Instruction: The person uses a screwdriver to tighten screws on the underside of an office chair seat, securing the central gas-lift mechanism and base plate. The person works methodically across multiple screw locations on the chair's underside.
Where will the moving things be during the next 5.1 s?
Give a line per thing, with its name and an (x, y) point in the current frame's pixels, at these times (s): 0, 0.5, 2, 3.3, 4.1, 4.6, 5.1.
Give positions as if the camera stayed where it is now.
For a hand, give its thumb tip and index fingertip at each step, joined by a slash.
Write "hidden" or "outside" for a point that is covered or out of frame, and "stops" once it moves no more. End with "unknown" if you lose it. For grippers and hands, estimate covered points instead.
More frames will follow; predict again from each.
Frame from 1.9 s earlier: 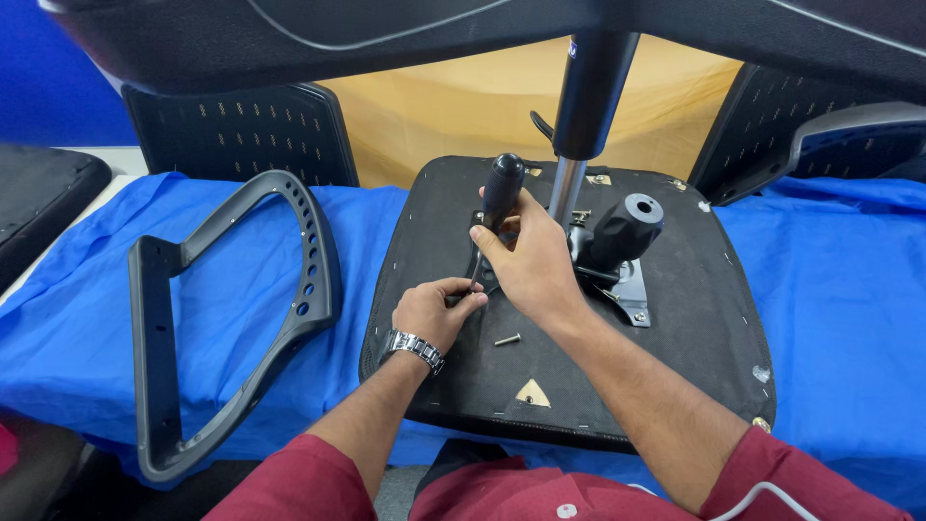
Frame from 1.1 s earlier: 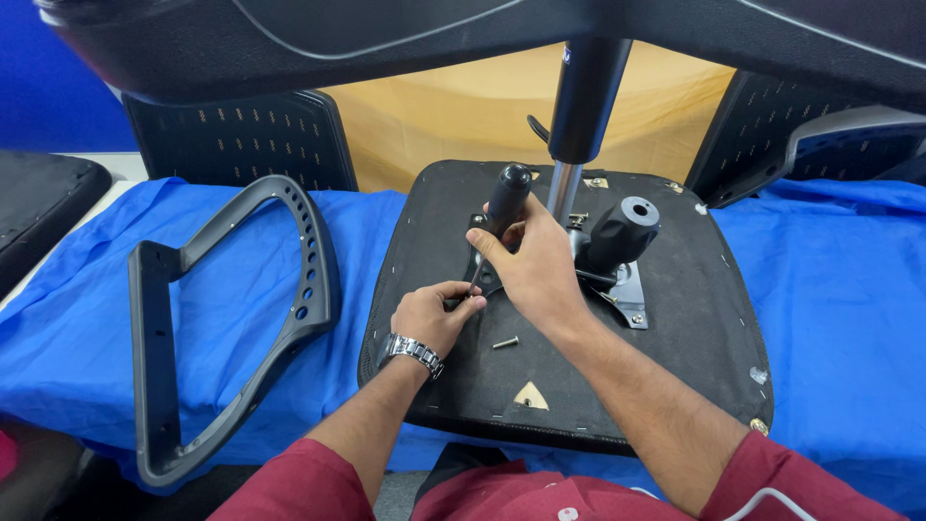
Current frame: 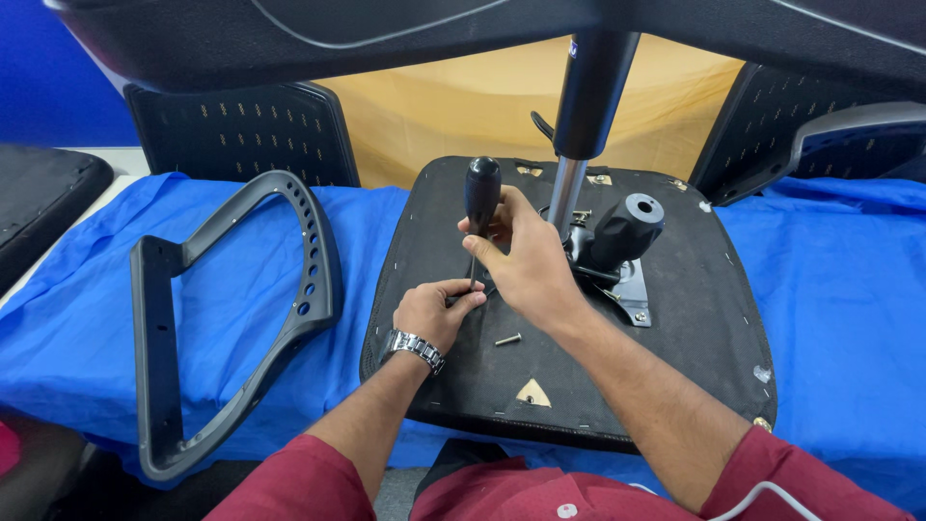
right hand: (464, 238)/(476, 205) (471, 234)/(480, 209) (471, 233)/(488, 210) (474, 234)/(487, 189) (467, 238)/(488, 196) (470, 236)/(487, 205) (468, 233)/(475, 199)

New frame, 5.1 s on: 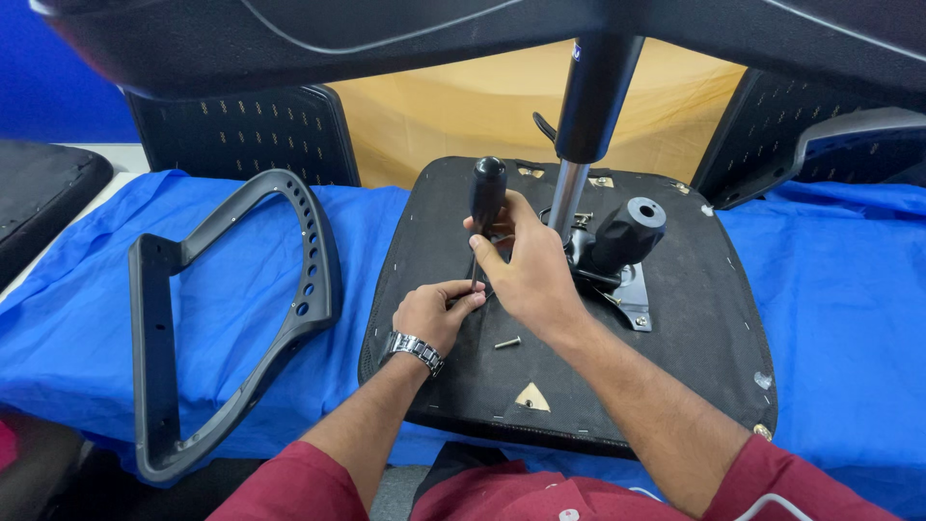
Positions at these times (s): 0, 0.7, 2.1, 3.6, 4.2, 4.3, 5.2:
right hand: (470, 236)/(478, 201) (466, 243)/(488, 220) (459, 248)/(477, 221) (461, 248)/(478, 212) (474, 235)/(485, 205) (470, 236)/(484, 195) (469, 240)/(479, 210)

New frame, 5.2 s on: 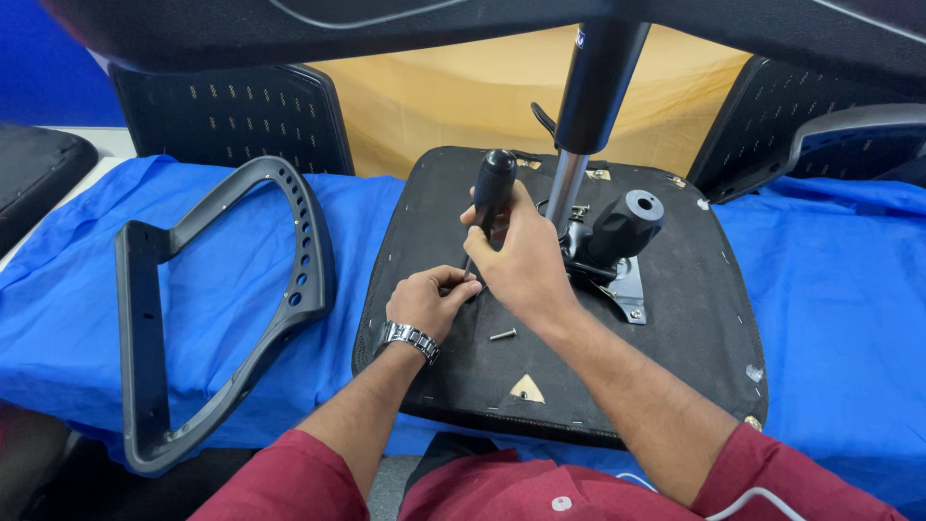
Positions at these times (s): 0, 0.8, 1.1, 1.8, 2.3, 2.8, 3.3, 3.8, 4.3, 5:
black-handled screwdriver: (488, 201) (473, 205) (478, 214) (490, 208) (487, 206) (478, 217) (482, 220) (490, 215) (481, 213) (488, 207)
right hand: (470, 228)/(480, 198) (461, 237)/(469, 205) (454, 244)/(470, 220) (468, 238)/(477, 191) (465, 240)/(480, 194) (456, 251)/(471, 229) (453, 246)/(471, 226) (462, 244)/(482, 225) (459, 247)/(475, 220) (463, 238)/(484, 212)

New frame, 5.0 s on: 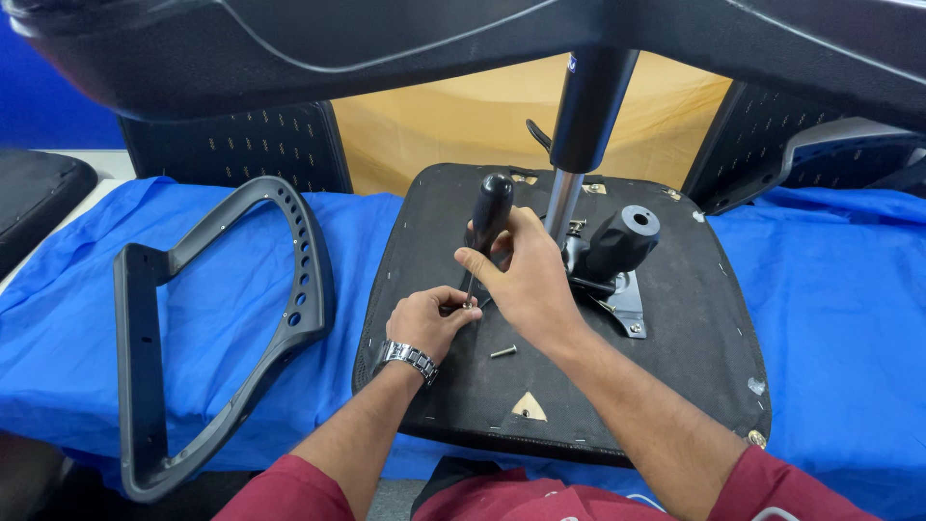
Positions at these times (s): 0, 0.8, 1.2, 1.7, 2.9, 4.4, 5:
right hand: (462, 257)/(482, 231) (467, 250)/(474, 231) (461, 254)/(471, 218) (460, 261)/(466, 227) (462, 266)/(473, 235) (473, 252)/(487, 205) (475, 247)/(484, 213)

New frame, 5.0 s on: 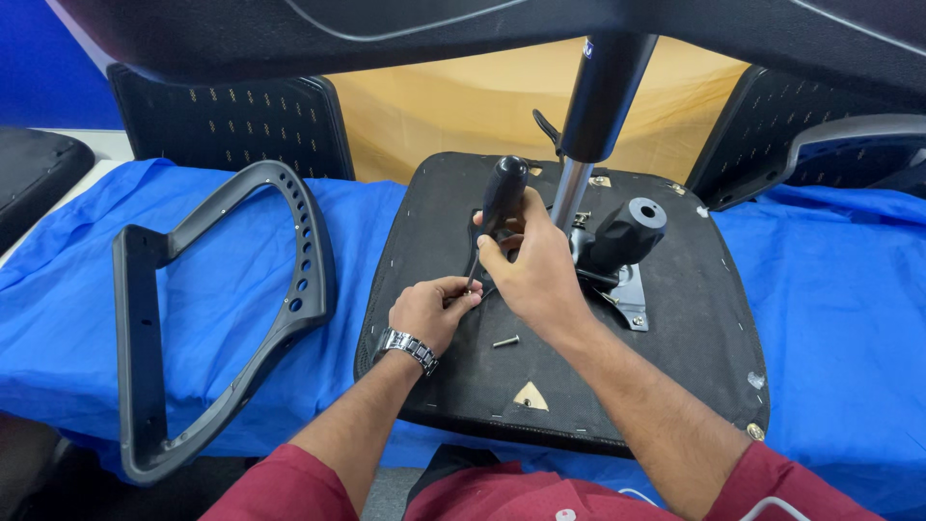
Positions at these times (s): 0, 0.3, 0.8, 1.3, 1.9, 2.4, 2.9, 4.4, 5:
right hand: (481, 235)/(491, 200) (471, 243)/(488, 197) (472, 239)/(495, 191) (472, 243)/(493, 205) (474, 244)/(499, 193) (484, 239)/(509, 188) (478, 240)/(494, 209) (482, 231)/(500, 182) (475, 249)/(486, 203)

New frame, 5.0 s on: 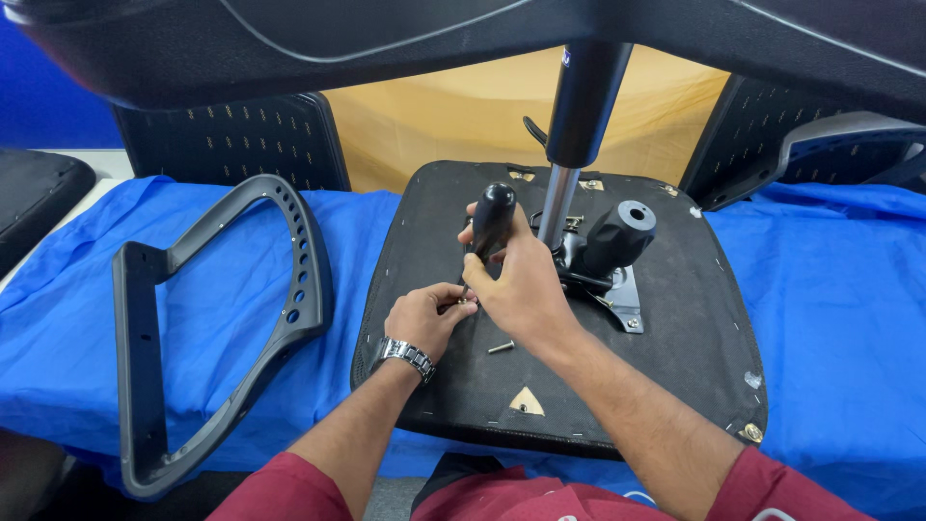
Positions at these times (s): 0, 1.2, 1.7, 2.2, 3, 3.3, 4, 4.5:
black-handled screwdriver: (488, 232) (481, 240) (477, 231) (487, 229) (505, 211) (528, 255) (517, 311) (515, 314)
right hand: (468, 258)/(477, 213) (450, 272)/(469, 248) (454, 263)/(469, 235) (459, 260)/(476, 233) (485, 236)/(492, 217) (527, 278)/(530, 260) (512, 326)/(520, 313) (509, 329)/(517, 314)

